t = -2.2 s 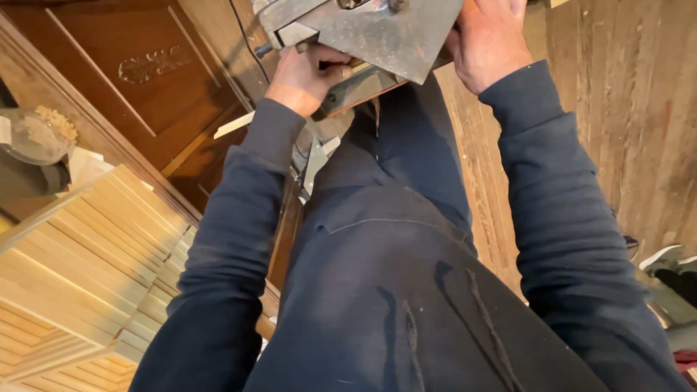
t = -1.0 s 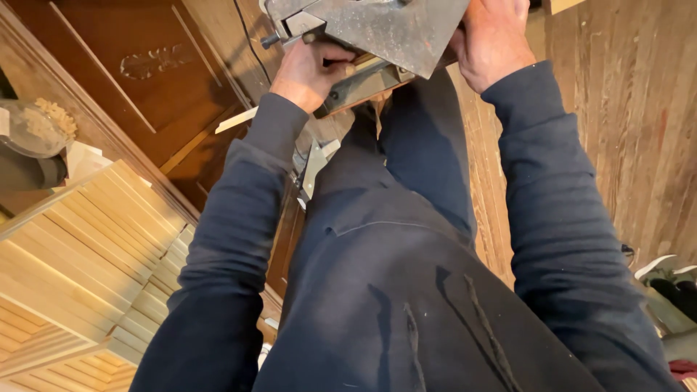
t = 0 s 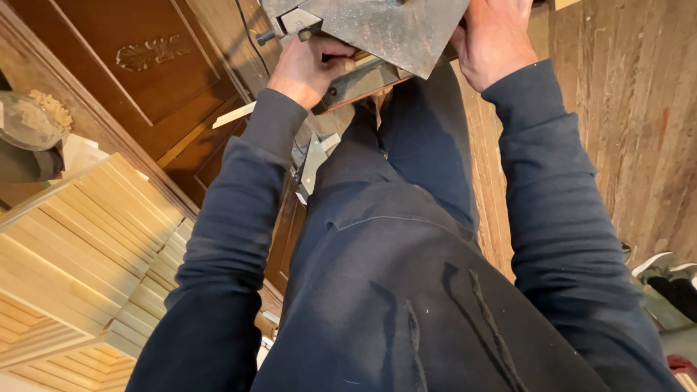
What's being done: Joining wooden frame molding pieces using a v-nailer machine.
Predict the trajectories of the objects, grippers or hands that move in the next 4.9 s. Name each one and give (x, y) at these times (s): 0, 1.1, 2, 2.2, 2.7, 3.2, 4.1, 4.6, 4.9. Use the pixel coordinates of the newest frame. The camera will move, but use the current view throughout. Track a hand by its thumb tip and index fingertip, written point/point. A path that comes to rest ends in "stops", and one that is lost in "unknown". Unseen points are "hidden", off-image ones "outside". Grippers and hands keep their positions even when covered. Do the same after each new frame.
right hand: (456, 33)/(455, 11) (455, 29)/(458, 15) (470, 34)/(454, 24) (471, 37)/(456, 27) (464, 36)/(465, 25) (463, 33)/(463, 24) (470, 43)/(465, 36) (475, 43)/(469, 37) (475, 41)/(471, 37)

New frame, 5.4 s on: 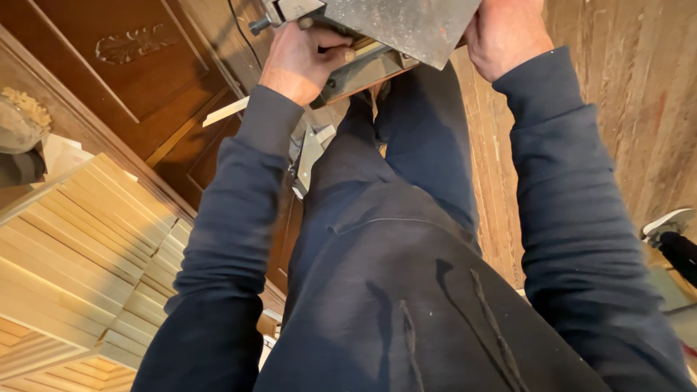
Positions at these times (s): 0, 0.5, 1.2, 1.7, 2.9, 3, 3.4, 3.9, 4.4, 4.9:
short mitered wooden molding piece: (303, 74) (304, 74) (309, 74) (309, 68) (325, 86) (322, 95) (325, 90) (319, 88) (313, 89) (308, 90)
left hand: (349, 52)/(343, 40) (350, 52)/(343, 39) (352, 53)/(346, 38) (356, 51)/(354, 41) (361, 66)/(359, 52) (356, 69)/(356, 53) (357, 72)/(353, 45) (354, 71)/(352, 60) stops
right hand: (477, 17)/(472, 11) (472, 17)/(466, 0) (469, 19)/(465, 6) (470, 27)/(477, 22) (483, 25)/(476, 8) (499, 23)/outside (512, 3)/outside (514, 6)/outside (402, 65)/(410, 59) (397, 61)/(411, 76)

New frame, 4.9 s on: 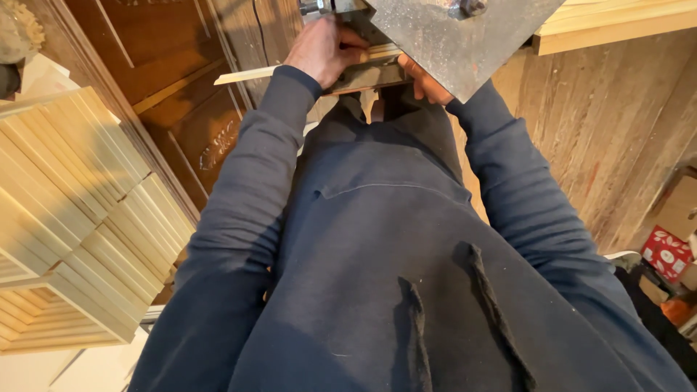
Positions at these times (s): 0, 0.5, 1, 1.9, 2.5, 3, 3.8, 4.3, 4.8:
short mitered wooden molding piece: (316, 64) (317, 65) (318, 64) (312, 64) (280, 65) (265, 68) (263, 76) (290, 69) (305, 71)
left hand: (361, 56)/(361, 44) (363, 55)/(363, 43) (362, 54)/(363, 40) (368, 51)/(358, 45) (231, 78)/(224, 70) (201, 83)/(189, 71) (198, 88)/(192, 78) (114, 106)/(105, 84) (288, 74)/(277, 67)
right hand: (403, 56)/(411, 73) (407, 64)/(408, 60) (402, 64)/(403, 51) (360, 94)/(373, 41) (350, 96)/(353, 55) (338, 104)/(339, 62) (335, 111)/(332, 69) (342, 100)/(348, 54) (327, 104)/(325, 54)

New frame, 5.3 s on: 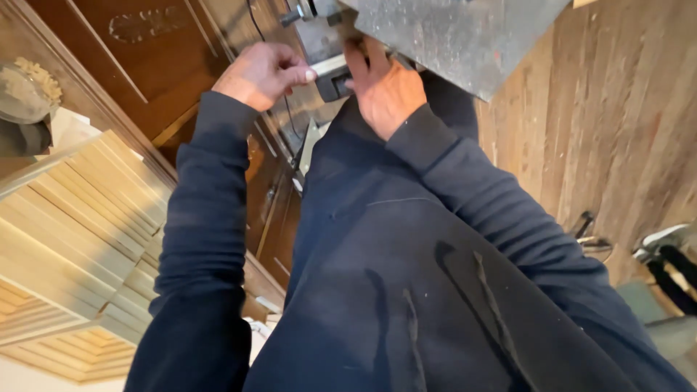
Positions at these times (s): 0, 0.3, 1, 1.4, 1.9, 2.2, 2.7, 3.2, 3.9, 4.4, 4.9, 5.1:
short mitered wooden molding piece: (325, 68) (329, 66) (333, 69) (333, 66) (330, 68) (329, 69) (326, 71) (327, 62) (219, 129) (265, 151) (440, 154) (466, 133)
left hand: (314, 77)/(301, 79) (317, 73)/(304, 75) (319, 73)/(305, 79) (306, 80)/(305, 79) (307, 79)/(303, 83) (306, 79)/(303, 82) (304, 79)/(303, 80) (302, 71)/(299, 78) (203, 152)/(234, 159) (257, 172)/(296, 165) (400, 203)/(380, 179) (371, 205)/(355, 183)
right hand: (346, 93)/(351, 50) (350, 79)/(354, 41) (352, 86)/(357, 47) (353, 88)/(359, 46) (353, 91)/(357, 50) (353, 89)/(357, 48) (354, 90)/(356, 47) (362, 79)/(356, 37) (358, 73)/(344, 58) (358, 143)/(353, 137) (427, 157)/(409, 141) (478, 132)/(459, 119)

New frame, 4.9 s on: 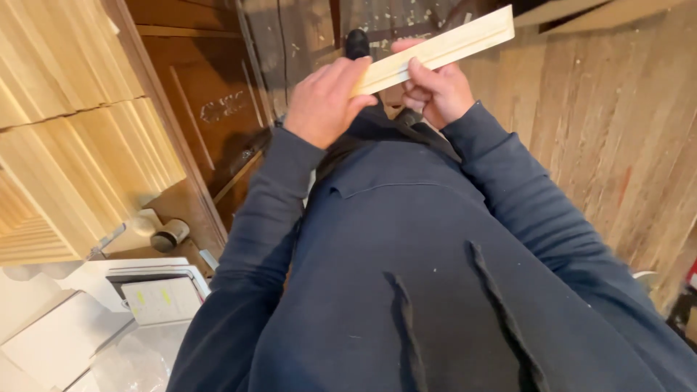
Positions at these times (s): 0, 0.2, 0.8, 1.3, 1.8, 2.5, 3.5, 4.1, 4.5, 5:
short mitered wooden molding piece: (425, 57) (455, 56) (496, 46) outside outside (598, 16) (625, 2) (546, 48) (499, 48) outside
thin steel ruler: hidden hidden (502, 49) (600, 31) outside outside outside (508, 21) (463, 30) outside
left hand: (372, 98)/(359, 59) (342, 101)/(332, 67) (424, 85)/(433, 63) (476, 45)/(489, 20) (537, 37)/(547, 16) (530, 54)/(524, 53) (514, 23)/(519, 1) (441, 44)/(450, 16) (412, 40)/(414, 34) outside
right hand: (411, 65)/(397, 50) (467, 54)/(452, 41) (459, 69)/(453, 64) (602, 27)/(585, 41) outside outside outside (469, 36)/(469, 22) (474, 41)/(470, 24) outside

